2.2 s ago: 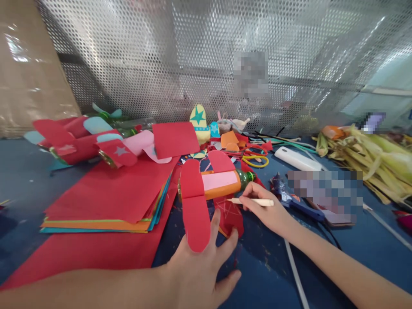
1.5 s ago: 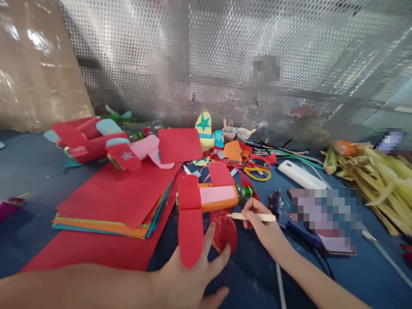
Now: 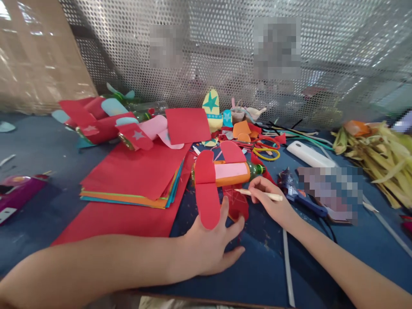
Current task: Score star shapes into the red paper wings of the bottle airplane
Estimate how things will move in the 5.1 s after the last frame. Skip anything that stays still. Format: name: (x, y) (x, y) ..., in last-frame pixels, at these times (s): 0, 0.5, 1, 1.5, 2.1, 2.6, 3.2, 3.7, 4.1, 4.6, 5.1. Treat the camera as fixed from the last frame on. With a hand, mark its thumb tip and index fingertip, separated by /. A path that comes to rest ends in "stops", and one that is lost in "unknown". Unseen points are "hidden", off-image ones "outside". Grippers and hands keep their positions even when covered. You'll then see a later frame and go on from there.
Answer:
right hand: (249, 188)/(252, 193) (252, 182)/(261, 196) (248, 185)/(252, 193) (244, 188)/(248, 194) (246, 188)/(251, 195) stops

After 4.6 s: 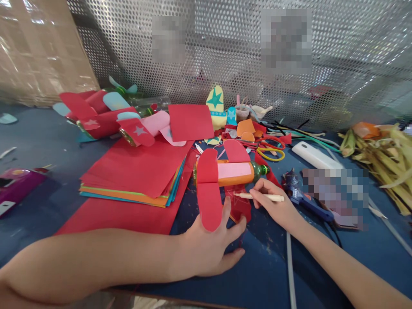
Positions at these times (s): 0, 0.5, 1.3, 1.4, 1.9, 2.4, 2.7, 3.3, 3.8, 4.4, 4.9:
right hand: (249, 189)/(257, 198) (249, 188)/(255, 196) (249, 188)/(255, 195) (248, 188)/(255, 195) (247, 191)/(252, 196) stops

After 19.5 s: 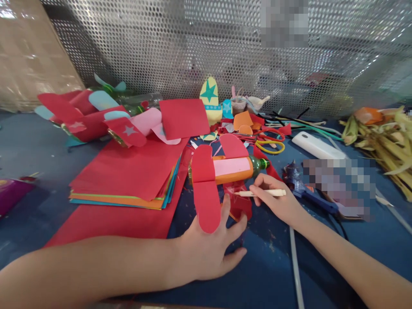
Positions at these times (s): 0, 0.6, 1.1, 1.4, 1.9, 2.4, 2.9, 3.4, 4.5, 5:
cream-colored marker pen: (261, 193) (261, 193) (260, 192) (260, 192) (260, 193) (258, 191) (258, 192) (267, 187) (272, 188) (270, 189)
right hand: (249, 186)/(257, 194) (249, 184)/(257, 194) (248, 185)/(256, 194) (249, 185)/(256, 194) (248, 186)/(256, 194) (247, 186)/(251, 191) (247, 187)/(252, 192) (258, 178)/(258, 189) (258, 179)/(270, 190) (257, 180)/(267, 190)

